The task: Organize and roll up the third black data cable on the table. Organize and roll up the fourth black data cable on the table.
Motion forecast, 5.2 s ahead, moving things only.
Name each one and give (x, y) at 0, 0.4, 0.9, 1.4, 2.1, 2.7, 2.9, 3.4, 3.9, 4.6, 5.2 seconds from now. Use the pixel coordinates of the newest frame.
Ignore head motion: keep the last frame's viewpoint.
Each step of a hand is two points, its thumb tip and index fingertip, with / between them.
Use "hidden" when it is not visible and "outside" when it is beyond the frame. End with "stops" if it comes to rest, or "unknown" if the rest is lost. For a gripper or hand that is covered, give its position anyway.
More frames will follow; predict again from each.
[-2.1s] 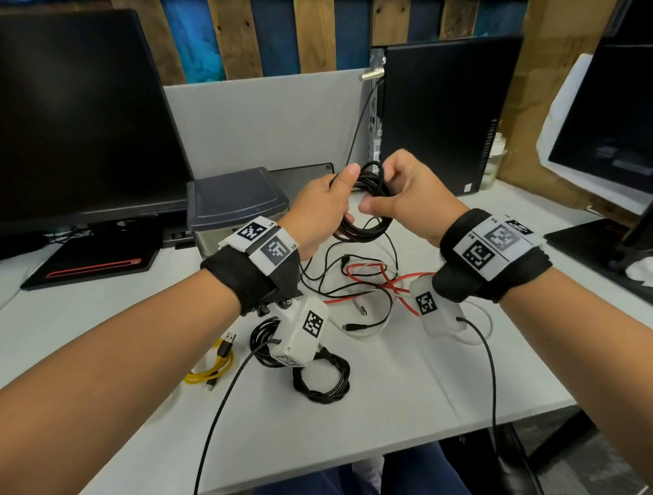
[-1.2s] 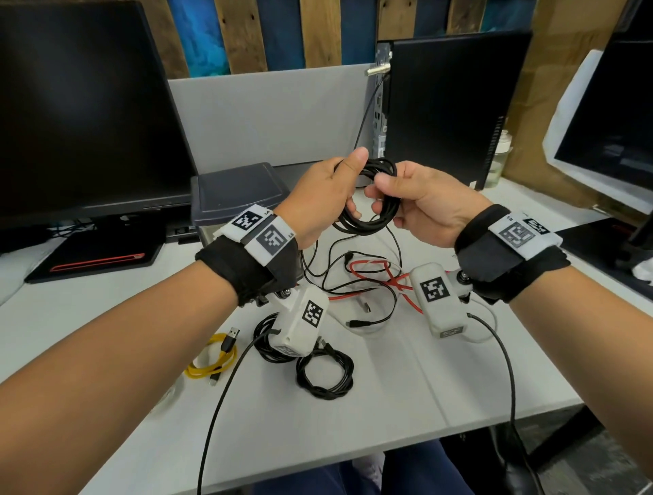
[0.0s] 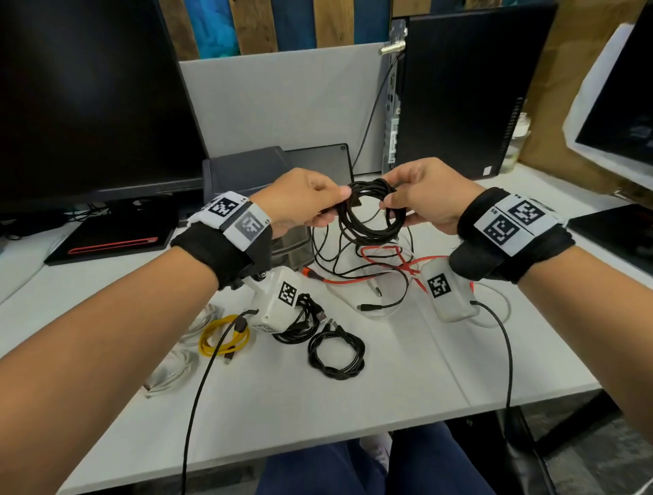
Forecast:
thick black data cable: (370, 212) (368, 211) (367, 205) (351, 213) (319, 277) (366, 294) stops
thin black data cable: (355, 269) (355, 269) (355, 269) (355, 269) (378, 252) (399, 211) (385, 180) (396, 185) (381, 165) (387, 184) (407, 136)
left hand: (350, 195)/(346, 205) (322, 197)/(329, 202) (356, 198)/(340, 177) (337, 213)/(328, 188) (306, 265)/(315, 253) (355, 271)/(353, 270) (370, 220)/(357, 190) (383, 217)/(387, 229) (355, 139)/(364, 137) (373, 183)/(379, 193) (362, 177)/(371, 184)
right hand: (385, 203)/(371, 191) (381, 203)/(364, 194) (376, 193)/(360, 184) (367, 211)/(360, 215) (412, 262)/(422, 265) (431, 168)/(421, 179) (418, 135)/(397, 149) (450, 119)/(447, 104) (401, 158)/(398, 195) (404, 151)/(395, 166) (446, 82)/(438, 109)

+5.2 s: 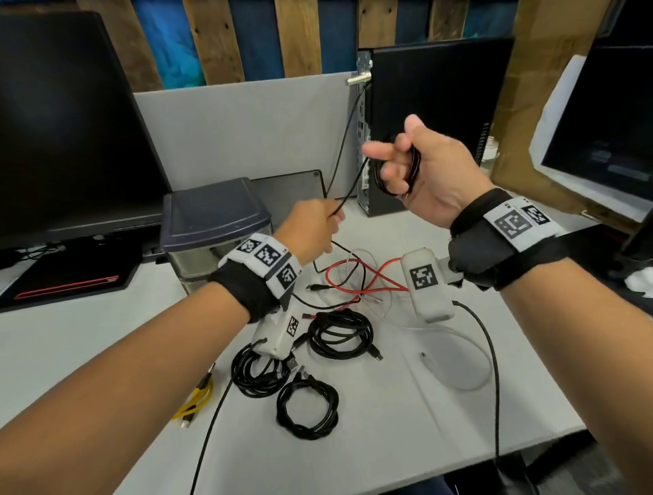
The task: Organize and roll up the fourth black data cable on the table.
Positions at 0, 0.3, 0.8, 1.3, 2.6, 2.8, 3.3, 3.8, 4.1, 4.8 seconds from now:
thin black data cable: (372, 171) (388, 194) (357, 186) (383, 193) (386, 173) (393, 154) (380, 186) (347, 232) (343, 233) (368, 202)
red data cable: (365, 277) (365, 277) (345, 245) (362, 273) (348, 253) (352, 233) (346, 251) (342, 266) (333, 268) (358, 236)
white data cable: (375, 296) (375, 296) (378, 300) (380, 309) (364, 291) (355, 270) (357, 279) (368, 301) (362, 292) (359, 263)
left hand: (332, 211)/(341, 217) (340, 254)/(344, 257) (333, 171)/(339, 173) (350, 258)/(353, 263) (348, 239)/(336, 231) (349, 239)/(341, 218) (328, 262)/(325, 243) (342, 213)/(329, 227) (345, 185)/(349, 207) (324, 218)/(329, 226)
right hand: (408, 120)/(400, 147) (405, 133)/(387, 141) (364, 174)/(373, 210) (391, 135)/(376, 150) (416, 112)/(400, 142) (434, 89)/(413, 122) (403, 136)/(394, 163) (355, 243)/(368, 247) (335, 240)/(359, 257) (386, 158)/(384, 187)

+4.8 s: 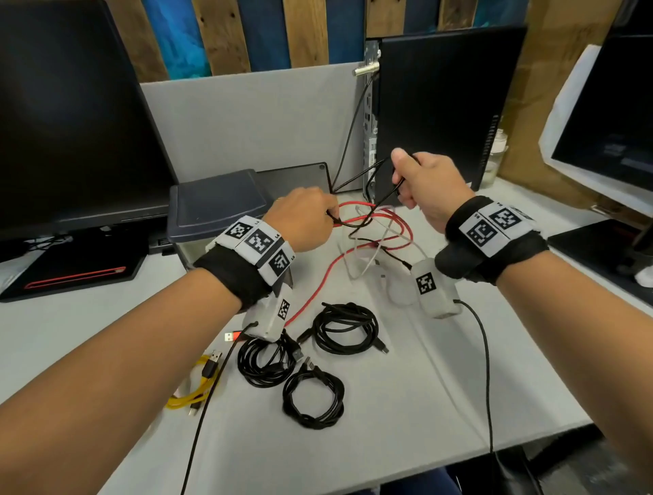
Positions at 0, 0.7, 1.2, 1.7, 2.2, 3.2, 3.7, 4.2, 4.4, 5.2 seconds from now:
thin black data cable: (375, 194) (384, 196) (385, 197) (388, 206) (388, 196) (367, 195) (398, 150) (404, 179) (375, 209) (411, 151)
red data cable: (367, 227) (376, 244) (367, 239) (364, 236) (352, 283) stops
white data cable: (367, 255) (356, 268) (355, 252) (351, 258) (350, 277) stops
left hand: (330, 211)/(336, 218) (336, 219)/(327, 154) (350, 229)/(350, 160) (303, 207)/(322, 203) (341, 200)/(338, 195) (346, 176)/(348, 181) (363, 213)/(366, 226) (369, 219)/(373, 230) (358, 184)/(363, 187) (382, 254)/(382, 265)
right hand: (395, 150)/(392, 179) (391, 180)/(403, 211) (397, 190)/(410, 221) (413, 201)/(423, 222) (409, 159)/(410, 192) (371, 185)/(378, 225) (429, 109)/(412, 135) (387, 187)/(393, 202) (369, 182)/(385, 219) (397, 148)/(399, 163)

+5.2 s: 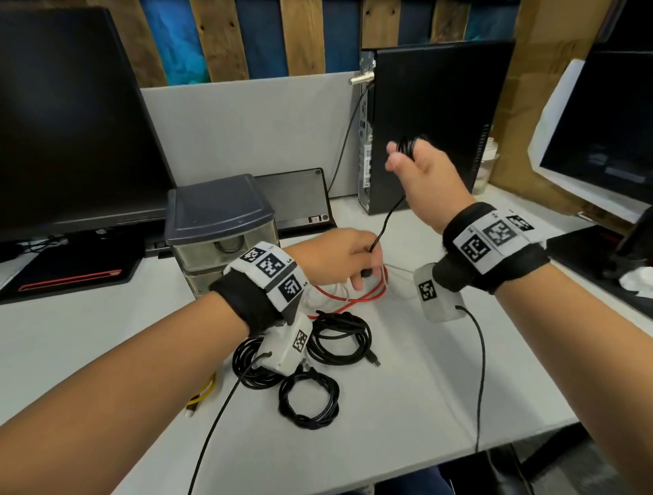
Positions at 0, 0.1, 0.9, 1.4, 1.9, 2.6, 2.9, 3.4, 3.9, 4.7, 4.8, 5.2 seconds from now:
thin black data cable: (404, 158) (398, 169) (367, 212) (350, 211) (349, 216) (355, 209) (359, 219) (361, 208) (357, 218) (358, 220) (359, 218) (359, 203)
left hand: (377, 258)/(377, 268) (371, 224)/(373, 238) (368, 203)/(371, 205) (341, 199)/(346, 200) (343, 208)/(337, 192) (353, 202)/(361, 205) (350, 227)/(354, 229) (351, 209)/(333, 214) (339, 214)/(341, 223) (324, 198)/(330, 211) (325, 184)/(330, 194) (334, 185)/(346, 193)
right hand: (391, 155)/(393, 170) (387, 175)/(393, 188) (366, 175)/(362, 192) (355, 205)/(348, 211) (356, 216)/(338, 209) (357, 215)/(341, 194) (366, 209)/(346, 172) (373, 194)/(355, 178) (364, 205)/(347, 187) (367, 208)/(359, 212) (367, 206)/(360, 209) (366, 193)/(353, 199)

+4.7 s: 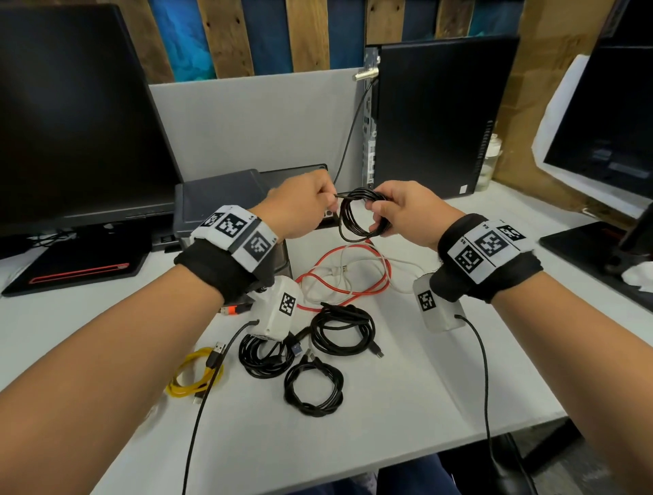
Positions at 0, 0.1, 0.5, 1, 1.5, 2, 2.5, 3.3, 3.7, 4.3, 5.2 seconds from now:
thin black data cable: (362, 213) (363, 211) (363, 197) (371, 199) (366, 195) (373, 199) (372, 199) (375, 197) (368, 201) (360, 193) (364, 207)
left hand: (329, 191)/(334, 204) (330, 177)/(334, 188) (338, 179)/(351, 187) (354, 215)/(360, 194) (357, 188)/(361, 186) (343, 184)/(338, 199) (363, 208)/(367, 211) (361, 195)/(380, 205) (377, 206)/(375, 214) (353, 189)/(358, 199) (354, 201)/(360, 213)
right hand: (371, 202)/(363, 206) (371, 200)/(364, 203) (371, 187)/(357, 192) (377, 187)/(363, 191) (382, 181)/(368, 180) (383, 178)/(371, 188) (378, 170)/(371, 188) (379, 168)/(366, 190) (378, 170)/(375, 189) (373, 169)/(362, 188) (372, 193)/(362, 196)

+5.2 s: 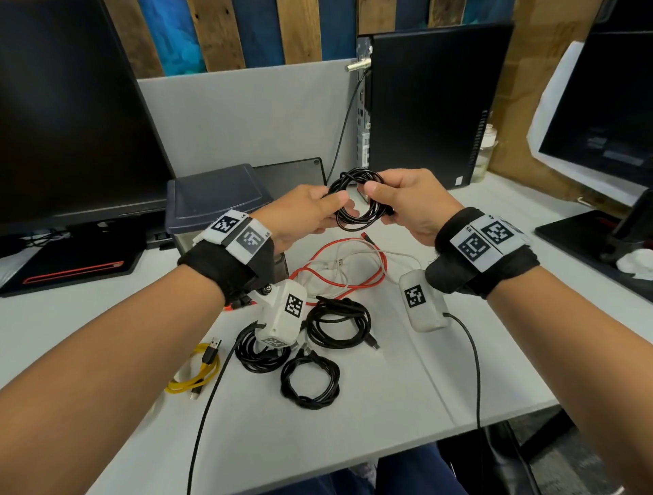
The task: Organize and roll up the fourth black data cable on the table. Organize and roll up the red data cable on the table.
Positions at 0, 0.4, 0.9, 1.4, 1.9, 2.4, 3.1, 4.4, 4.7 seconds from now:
thin black data cable: (357, 199) (355, 210) (350, 244) (348, 234) (361, 241) (393, 301) stops
red data cable: (345, 264) (345, 264) (345, 264) (345, 264) (345, 264) (344, 272) (326, 186) (366, 235) (353, 204)
left hand: (347, 194)/(354, 206) (348, 196)/(353, 196) (344, 238)/(350, 224) (343, 205)/(340, 222) (352, 211)/(350, 226) (312, 276)/(319, 263) (303, 151)/(310, 159) (344, 270)/(355, 263) (326, 202)/(336, 204)
right hand: (366, 185)/(355, 188) (364, 200)/(357, 215) (361, 241)/(361, 241) (378, 239)/(358, 232) (363, 229)/(363, 232) (388, 282)/(396, 282) (368, 222)/(365, 199) (403, 134)/(392, 148) (393, 195)/(388, 200)

